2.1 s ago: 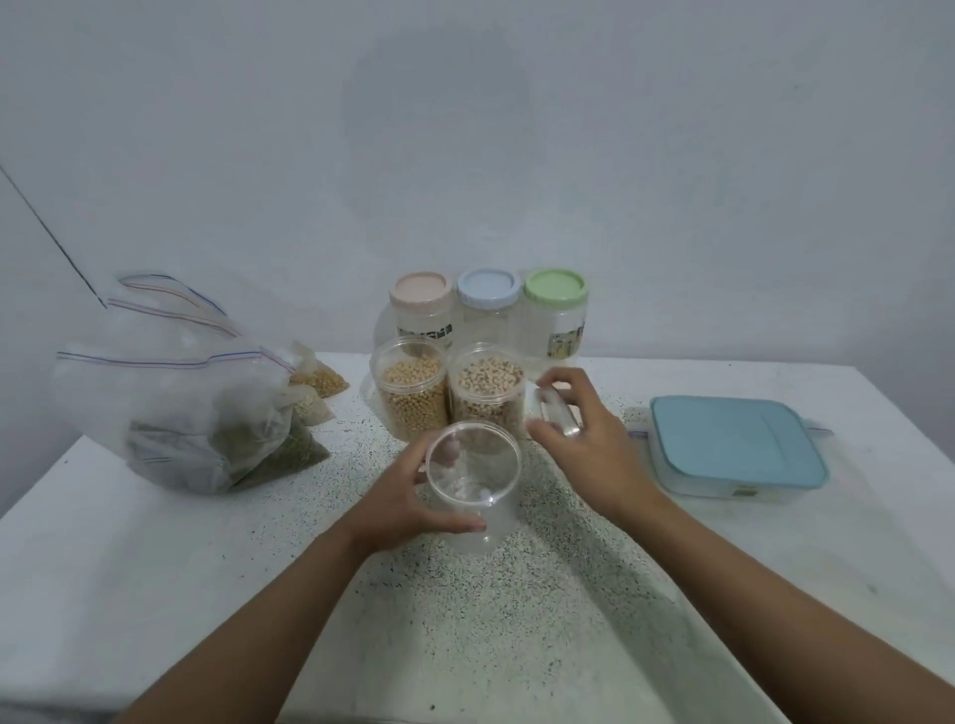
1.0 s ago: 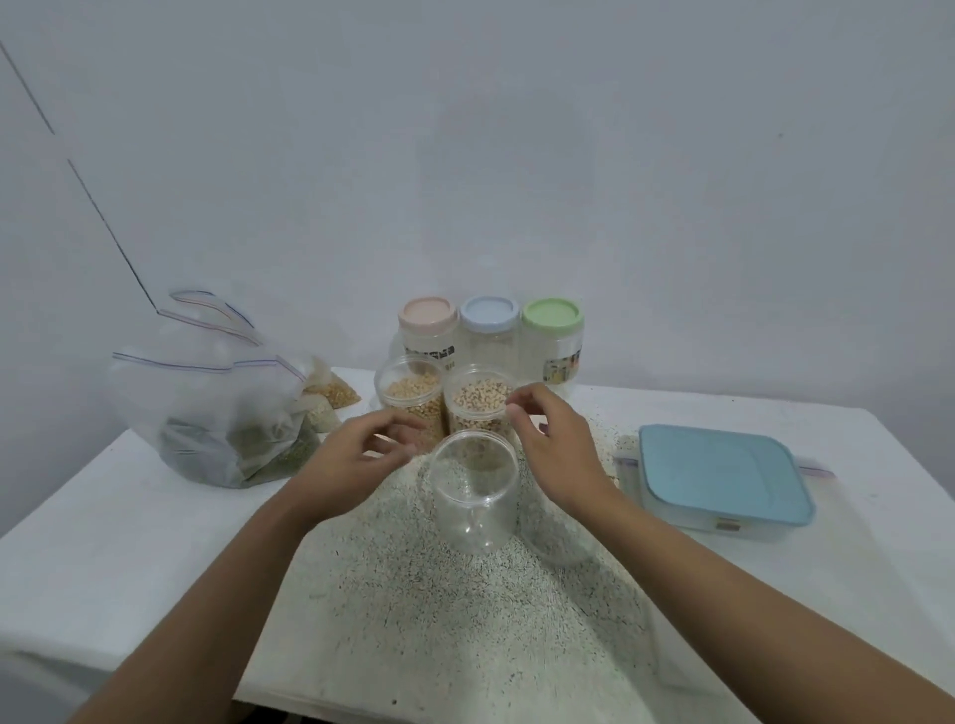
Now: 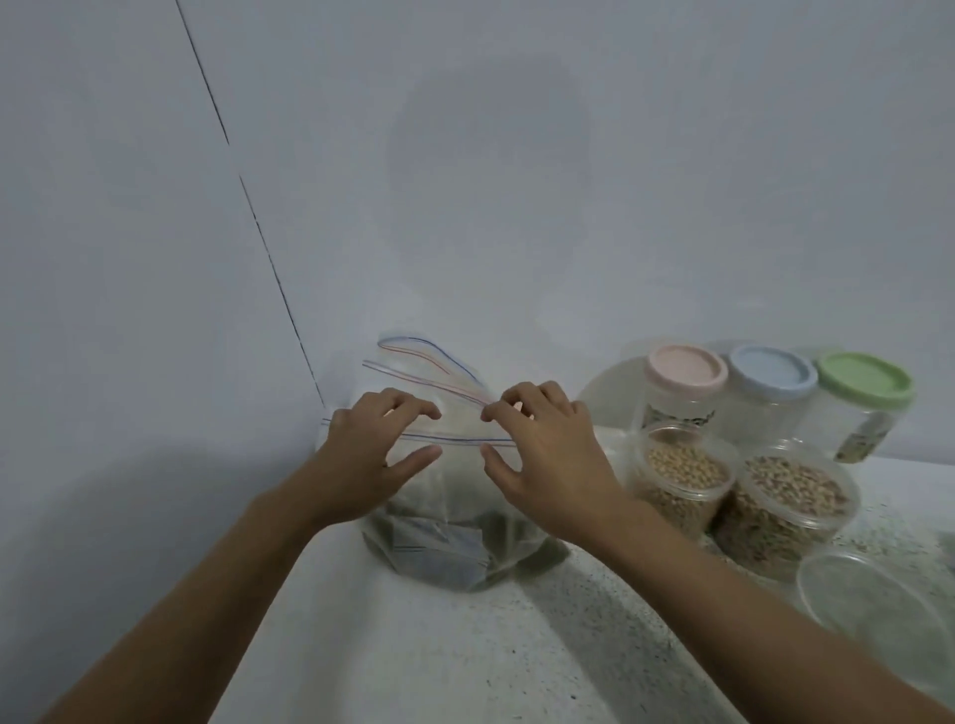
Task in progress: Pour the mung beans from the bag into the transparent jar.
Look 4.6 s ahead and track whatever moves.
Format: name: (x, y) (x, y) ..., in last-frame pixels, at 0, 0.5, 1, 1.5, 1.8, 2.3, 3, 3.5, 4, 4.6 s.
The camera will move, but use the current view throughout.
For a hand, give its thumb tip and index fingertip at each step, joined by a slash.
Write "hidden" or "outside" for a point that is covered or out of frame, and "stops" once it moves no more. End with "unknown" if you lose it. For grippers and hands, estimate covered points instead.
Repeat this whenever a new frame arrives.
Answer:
zip bag of mung beans: (455, 511) (439, 514) (460, 516) (543, 574) (643, 616) (693, 672) (673, 620) (708, 649) (697, 651) (688, 657)
left hand: (441, 447)/(438, 423) (451, 442)/(455, 424) (493, 454)/(479, 465) (601, 425)/(582, 453) (675, 455)/(663, 486) (700, 535)/(724, 547) (588, 520)/(596, 542) (668, 564)/(651, 594) (617, 514)/(641, 503) (603, 525)/(612, 537)
right hand: (483, 444)/(484, 419) (492, 443)/(494, 447) (530, 459)/(542, 469) (607, 411)/(608, 394) (692, 428)/(701, 429) (718, 525)/(721, 518) (765, 519)/(783, 531) (698, 493)/(694, 524) (685, 482)/(709, 513) (669, 467)/(685, 488)

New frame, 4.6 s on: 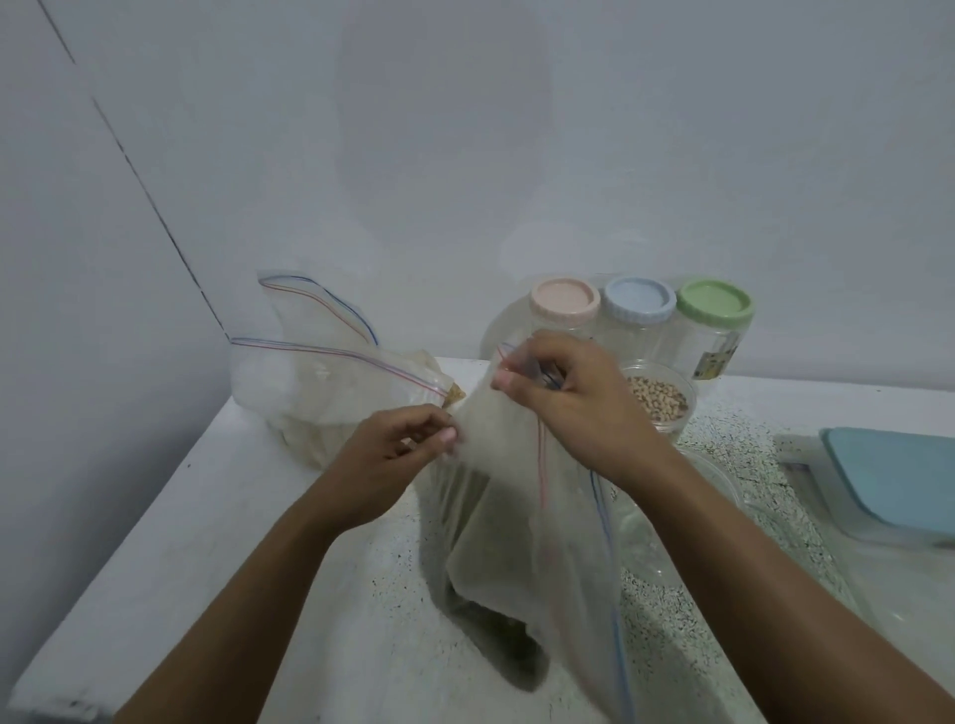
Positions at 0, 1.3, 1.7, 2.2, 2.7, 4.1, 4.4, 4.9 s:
zip bag of mung beans: (522, 537) (439, 479) (436, 483) (438, 482) (442, 486) (500, 348) (530, 349) (577, 354)
left hand: (455, 435)/(462, 444) (311, 449)/(317, 430) (318, 444)/(319, 452) (292, 429)/(313, 428) (299, 455)/(333, 442) (320, 229)/(347, 238) (353, 219)/(382, 230) (387, 203)/(421, 220)
right hand: (499, 376)/(513, 394) (410, 333)/(411, 342) (411, 336)/(410, 344) (424, 340)/(425, 348) (431, 346)/(428, 352) (620, 153)/(606, 160) (687, 169)/(663, 176) (757, 189)/(732, 189)

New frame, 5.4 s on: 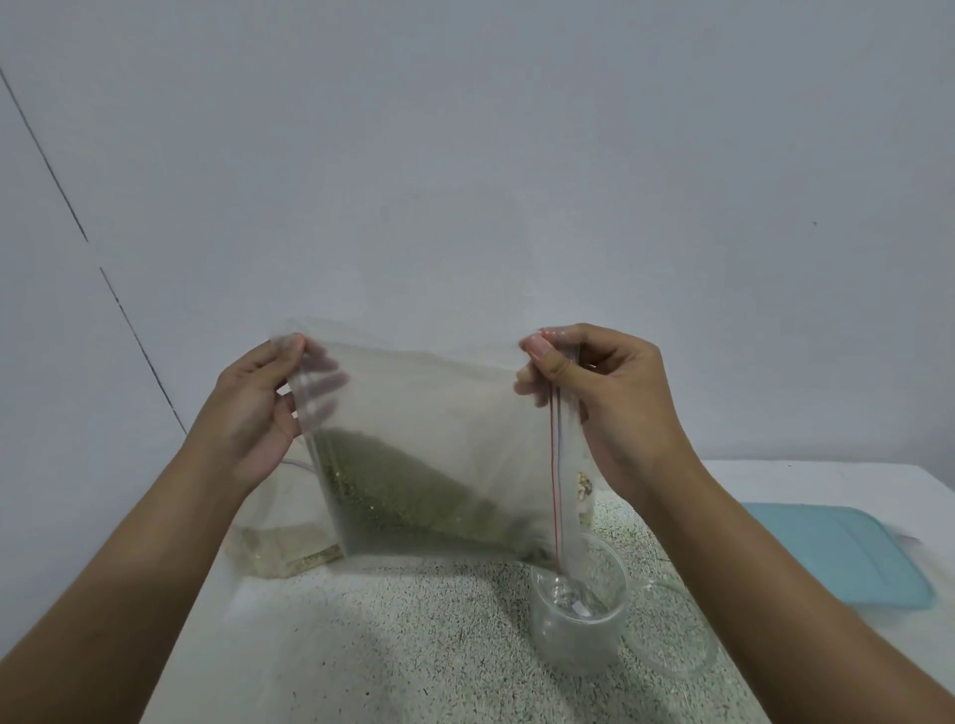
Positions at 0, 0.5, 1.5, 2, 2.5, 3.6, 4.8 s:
zip bag of mung beans: (440, 451) (448, 454) (452, 453) (454, 452) (456, 454) (457, 450) (462, 448)
left hand: (303, 339)/(322, 352) (312, 331)/(332, 346) (324, 329)/(341, 344) (328, 325)/(345, 341) (331, 331)/(346, 346) (333, 323)/(349, 338) (339, 316)/(354, 333)
right hand: (534, 343)/(527, 341) (551, 345)/(545, 345) (562, 362)/(557, 359) (565, 362)/(559, 361) (568, 362)/(561, 363) (570, 358)/(562, 359) (578, 356)/(573, 357)

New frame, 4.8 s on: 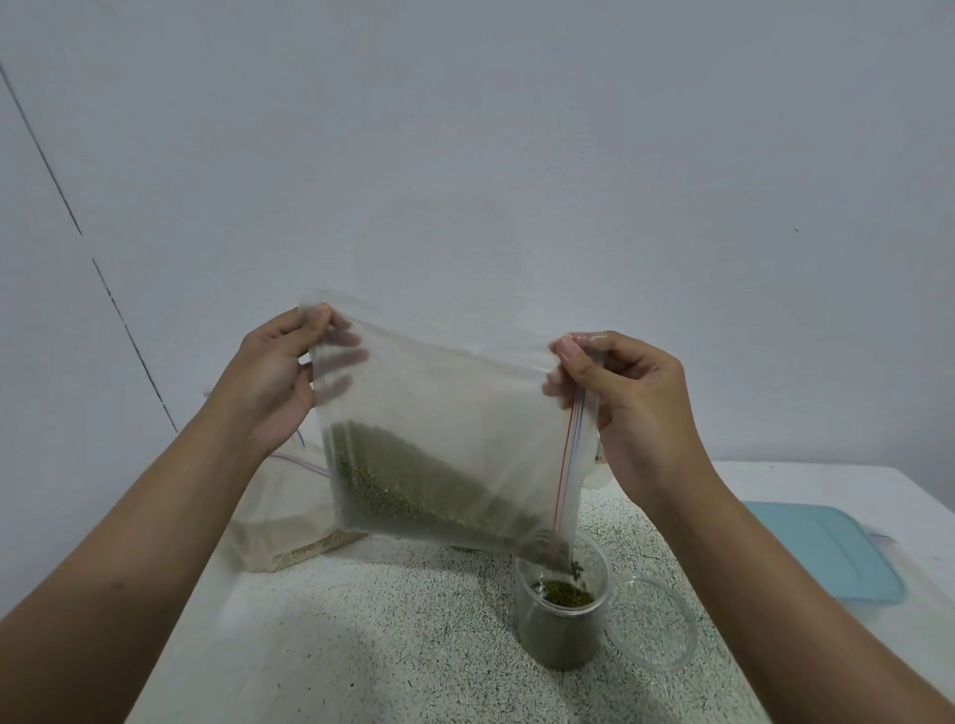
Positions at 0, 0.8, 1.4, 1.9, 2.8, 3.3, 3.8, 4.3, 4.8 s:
left hand: (331, 309)/(346, 325) (334, 305)/(350, 322) (333, 294)/(350, 313) (341, 296)/(356, 314) (337, 291)/(354, 308) (339, 290)/(354, 308) (333, 285)/(350, 306) (337, 292)/(353, 310) (337, 297)/(352, 315)

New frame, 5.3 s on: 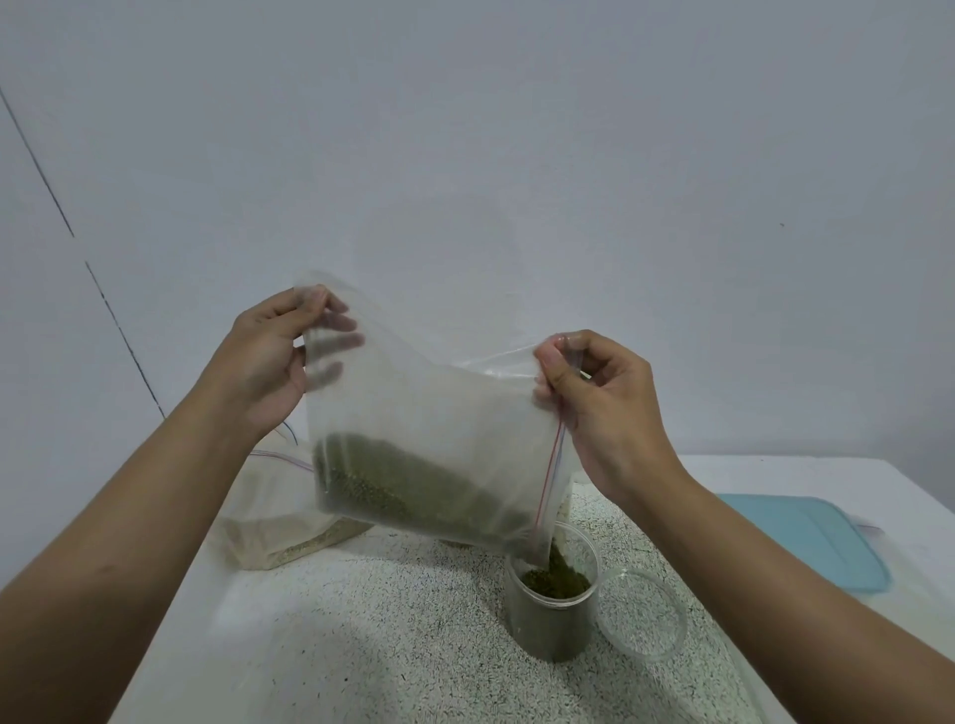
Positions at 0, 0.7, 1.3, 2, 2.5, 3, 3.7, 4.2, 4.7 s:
left hand: (329, 292)/(344, 311) (326, 293)/(342, 313) (356, 298)/(364, 329) (348, 279)/(364, 309) (336, 272)/(354, 297) (345, 278)/(357, 306) (377, 301)/(355, 325) (379, 290)/(349, 318) (369, 291)/(340, 321)
right hand: (536, 353)/(539, 357) (538, 355)/(542, 358) (543, 358)/(546, 360) (561, 343)/(560, 348) (556, 337)/(556, 339) (560, 344)/(557, 346) (565, 350)/(567, 357) (566, 344)/(566, 348) (558, 347)/(562, 353)

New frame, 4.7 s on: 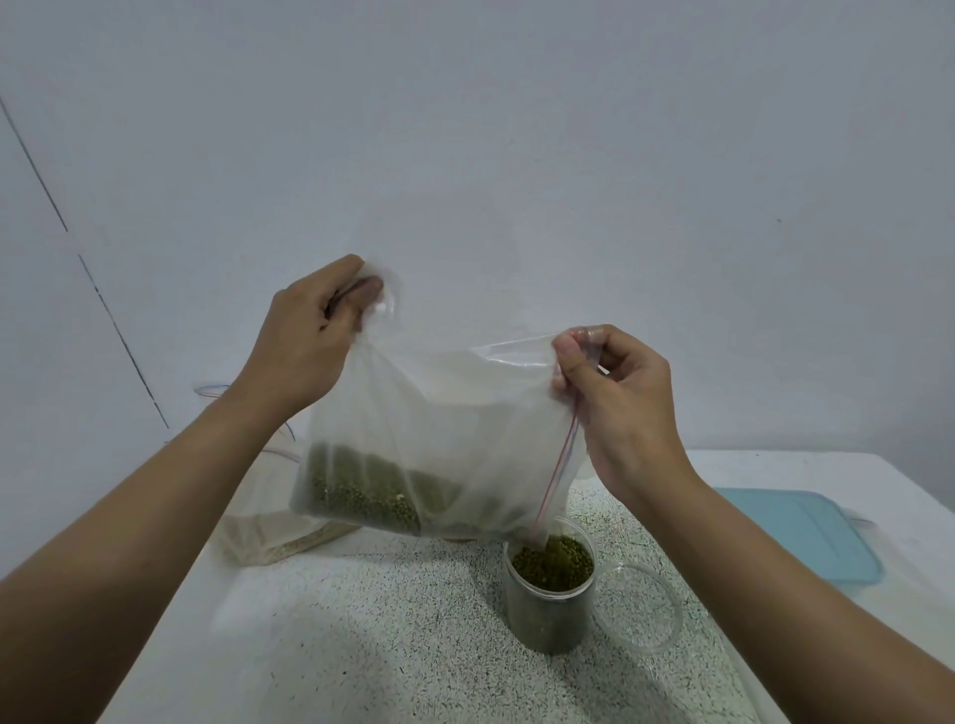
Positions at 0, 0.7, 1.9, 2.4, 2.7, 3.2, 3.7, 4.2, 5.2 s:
zip bag of mung beans: (440, 433) (428, 431) (434, 434) (433, 427) (429, 425) (427, 421) (437, 424) (445, 427) (395, 450)
left hand: (366, 284)/(338, 315) (351, 279)/(323, 311) (358, 276)/(331, 307) (361, 269)/(329, 301) (360, 266)/(330, 299) (356, 262)/(327, 293) (365, 268)/(337, 296) (374, 271)/(349, 303) (261, 331)/(283, 350)
right hand: (556, 340)/(559, 346) (542, 347)/(548, 351) (549, 343)/(554, 348) (549, 337)/(555, 342) (544, 339)/(553, 345) (542, 337)/(550, 344) (553, 337)/(557, 345) (562, 337)/(572, 347) (499, 336)/(503, 336)

